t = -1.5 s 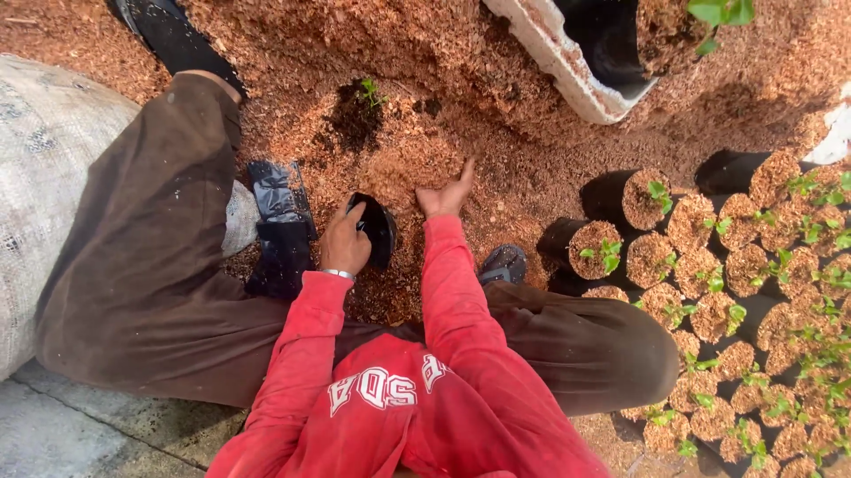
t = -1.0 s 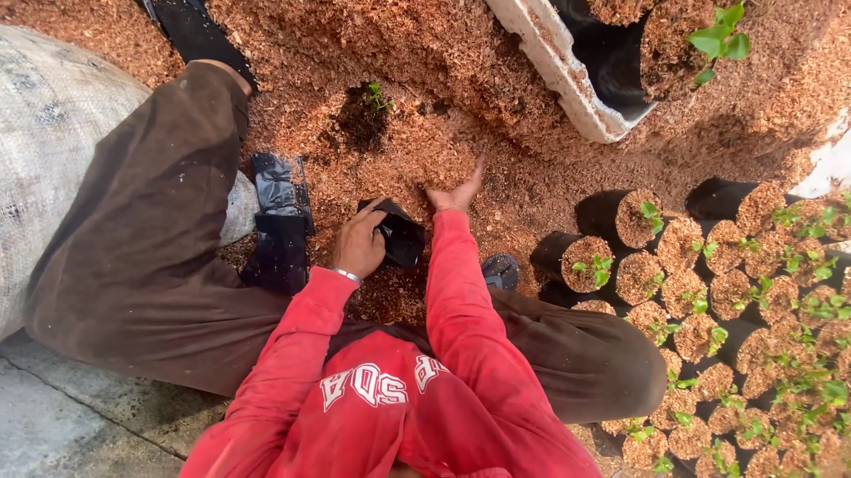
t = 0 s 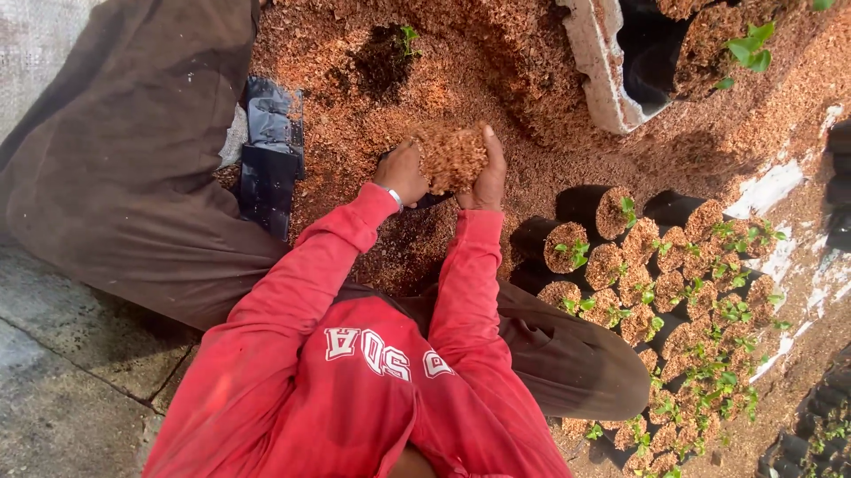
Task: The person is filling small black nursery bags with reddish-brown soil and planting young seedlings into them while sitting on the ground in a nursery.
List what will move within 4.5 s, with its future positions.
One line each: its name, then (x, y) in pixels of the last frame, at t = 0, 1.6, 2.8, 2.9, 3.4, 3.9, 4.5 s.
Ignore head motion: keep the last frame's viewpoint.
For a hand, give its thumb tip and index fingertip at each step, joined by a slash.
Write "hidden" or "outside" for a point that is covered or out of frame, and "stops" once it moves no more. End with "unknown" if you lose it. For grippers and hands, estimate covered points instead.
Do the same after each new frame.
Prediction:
black plastic nursery bag: (428, 193) (384, 158) (410, 173) (410, 172) (402, 172) (395, 162) (392, 162)
left hand: (414, 182)/(414, 173) (361, 170)/(371, 127) (395, 181)/(398, 141) (392, 183)/(396, 144) (386, 190)/(389, 147) (379, 183)/(366, 172) (382, 183)/(377, 187)
right hand: (489, 129)/(477, 122) (466, 155)/(432, 162) (474, 131)/(454, 125) (454, 131)/(446, 133) (414, 153)/(404, 158) (411, 154)/(400, 151) (397, 167)/(387, 164)

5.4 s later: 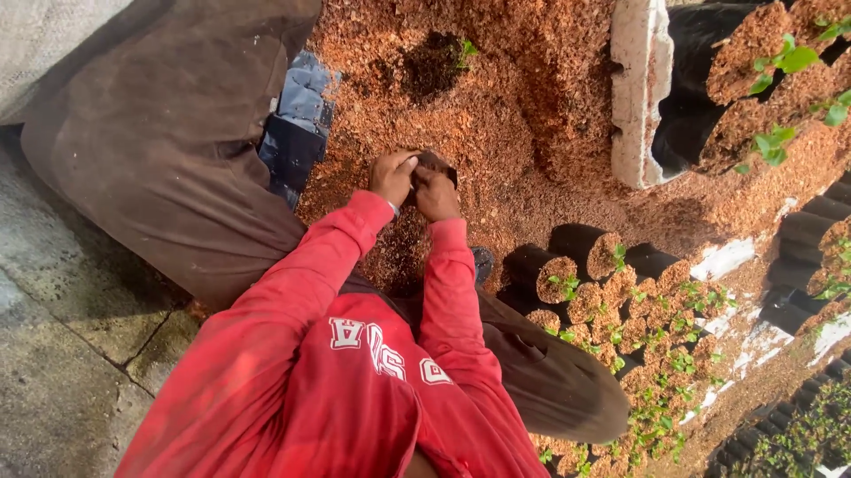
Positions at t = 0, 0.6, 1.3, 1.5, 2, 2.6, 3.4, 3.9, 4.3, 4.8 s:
black plastic nursery bag: (428, 173) (456, 177) (442, 171) (440, 189) (438, 176) (435, 176) (432, 185) (437, 197) stops
green seedling with dark root ball: (443, 64) (443, 64) (443, 64) (443, 64) (443, 64) (443, 64) (443, 64) (443, 64) (458, 77) (437, 70)
left hand: (415, 166)/(422, 160) (453, 158)/(460, 155) (443, 152)/(451, 144) (459, 164)/(469, 151) (450, 160)/(455, 159) (424, 190)/(414, 153) (432, 189)/(418, 177) (502, 130)/(505, 45) (483, 117)/(493, 63) (461, 117)/(459, 63)
right hand: (426, 185)/(418, 174) (446, 179)/(440, 174) (453, 181)/(441, 162) (471, 191)/(464, 174) (448, 186)/(443, 169) (449, 193)/(437, 178) (544, 190)/(531, 179) (580, 184)/(542, 180) (573, 167)/(533, 164) (568, 204)/(542, 186)

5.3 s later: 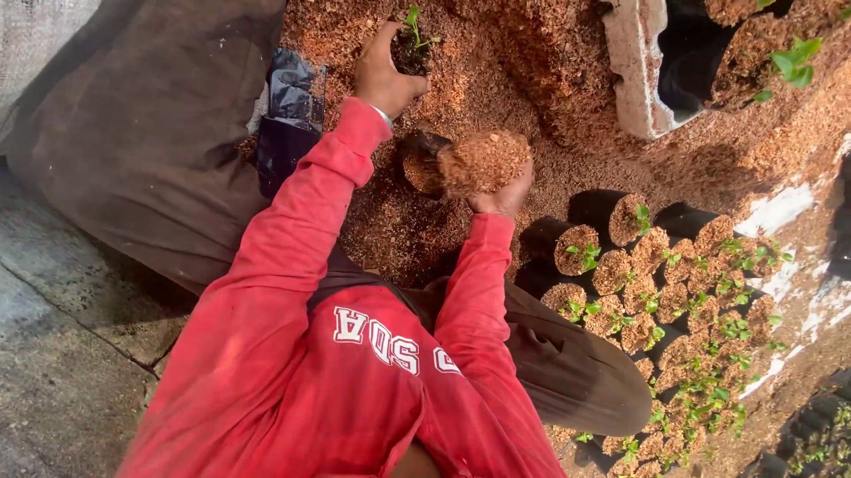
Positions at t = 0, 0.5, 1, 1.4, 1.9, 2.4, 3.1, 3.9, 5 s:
black plastic nursery bag: (428, 163) (428, 163) (432, 162) (429, 156) (423, 153) (418, 154) (449, 149) stops
green seedling with dark root ball: (412, 49) (413, 69) (408, 75) (411, 79) (411, 90) (408, 100) (439, 150) (432, 172) (432, 148)
left hand: (425, 86)/(404, 28) (423, 102)/(393, 44) (420, 105)/(394, 51) (418, 107)/(394, 51) (419, 113)/(394, 56) (423, 125)/(401, 66) (445, 166)/(461, 127) (453, 172)/(469, 135) (447, 154)/(447, 124)
right hand: (533, 152)/(508, 134) (489, 128)/(476, 123) (449, 143)/(438, 147) (424, 169)/(412, 152) (434, 145)/(429, 115) (432, 149)/(421, 145) (527, 127)/(520, 122) (553, 88)/(522, 97) (535, 133)/(520, 125)

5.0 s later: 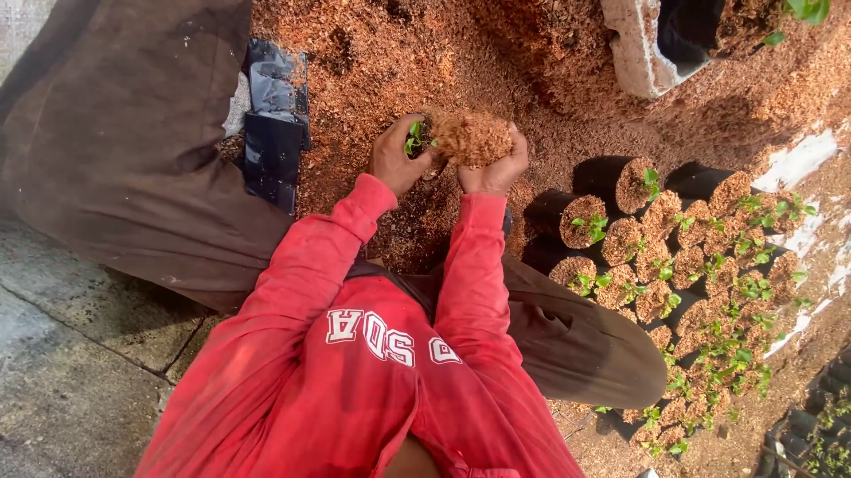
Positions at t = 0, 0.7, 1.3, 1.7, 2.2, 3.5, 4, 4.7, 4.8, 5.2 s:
black plastic nursery bag: (428, 153) (428, 153) (428, 153) (428, 153) (425, 148) (417, 144) (421, 138) (418, 136) stops
left hand: (425, 153)/(422, 121) (419, 158)/(418, 121) (420, 158)/(422, 120) (423, 162)/(424, 126) (424, 163)/(426, 132) (392, 158)/(397, 127) (398, 132)/(402, 112) (402, 143)/(395, 124) (401, 139)/(395, 121) (397, 159)/(393, 122)
right hand: (515, 126)/(499, 117) (478, 144)/(461, 135) (473, 139)/(455, 134) (467, 142)/(457, 129) (447, 150)/(439, 132) (458, 144)/(441, 123) (453, 132)/(444, 129) (443, 147)/(424, 118) (442, 150)/(421, 122) (451, 149)/(429, 117)

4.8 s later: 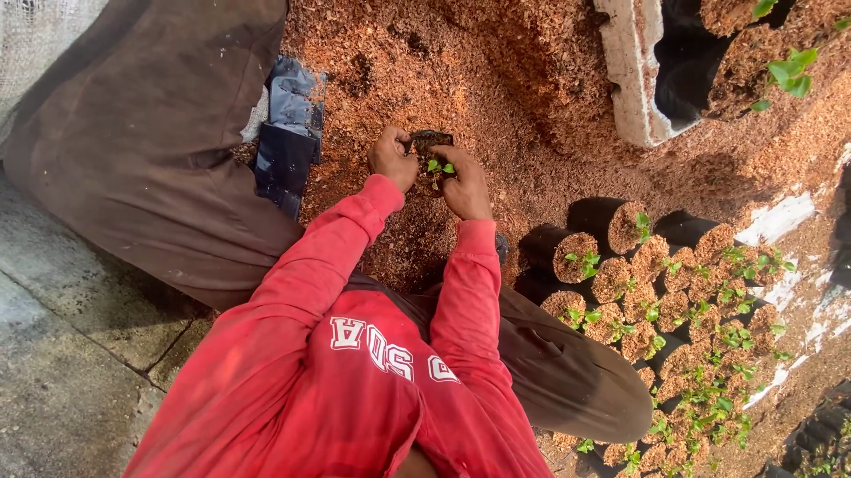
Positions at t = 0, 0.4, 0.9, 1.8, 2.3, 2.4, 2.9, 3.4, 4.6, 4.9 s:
green seedling with dark root ball: (436, 165) (439, 165) (434, 165) (438, 162) (444, 153) (447, 150) (449, 149) (443, 147) stops
left hand: (410, 160)/(407, 142) (408, 179)/(407, 144) (426, 184)/(430, 148) (430, 179)/(444, 153) (440, 176)/(443, 152) (442, 173)/(442, 150) (430, 172)/(439, 143) (435, 190)/(440, 140) (418, 185)/(412, 138) (419, 195)/(399, 146)
right hand: (451, 174)/(433, 146) (460, 174)/(442, 142) (456, 172)/(442, 147) (488, 112)/(486, 113) (503, 140)/(506, 135) (513, 153)/(511, 148) (493, 180)/(483, 163) (477, 167)/(465, 142) (461, 158)/(444, 141) (462, 153)/(453, 128)

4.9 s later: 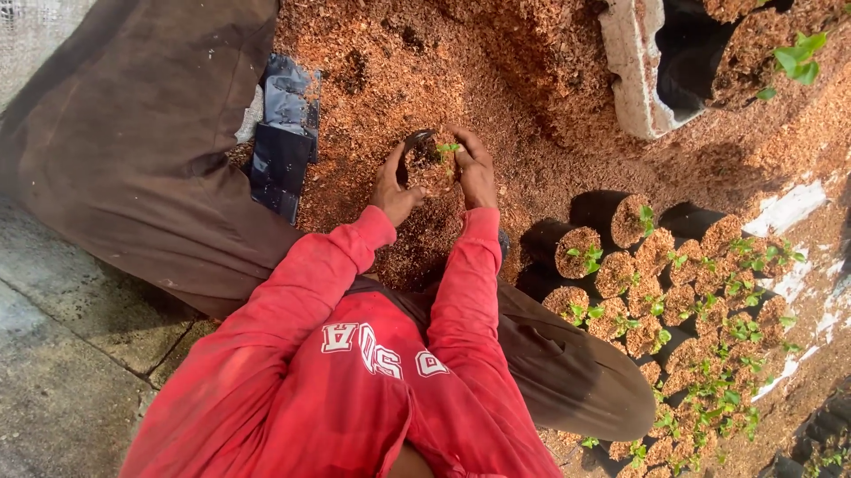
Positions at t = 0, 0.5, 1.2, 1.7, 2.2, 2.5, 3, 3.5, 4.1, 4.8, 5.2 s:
black plastic nursery bag: (428, 162) (433, 158) (435, 156) (442, 149) (446, 150) (441, 151) (445, 160) stops
green seedling with dark root ball: (443, 151) (451, 155) (458, 159) (465, 150) (460, 155) (454, 160) (449, 171) stops
left hand: (420, 194)/(400, 146) (407, 158)/(423, 130) (418, 178)/(403, 138) (415, 158)/(416, 129) (444, 177)/(435, 130) (449, 170)/(453, 134) (446, 175)/(456, 155) (450, 173)/(456, 154) (446, 174)/(451, 154) (445, 176)/(451, 154) (441, 180)/(450, 149)
right hand: (463, 152)/(454, 128) (457, 153)/(461, 153) (467, 154)/(472, 156) (468, 160)/(474, 160) (466, 153)/(473, 158) (476, 154)/(479, 149) (500, 98)/(494, 100) (526, 101)/(519, 95) (497, 138)/(483, 134) (499, 141)/(472, 143) (483, 117)/(454, 139)

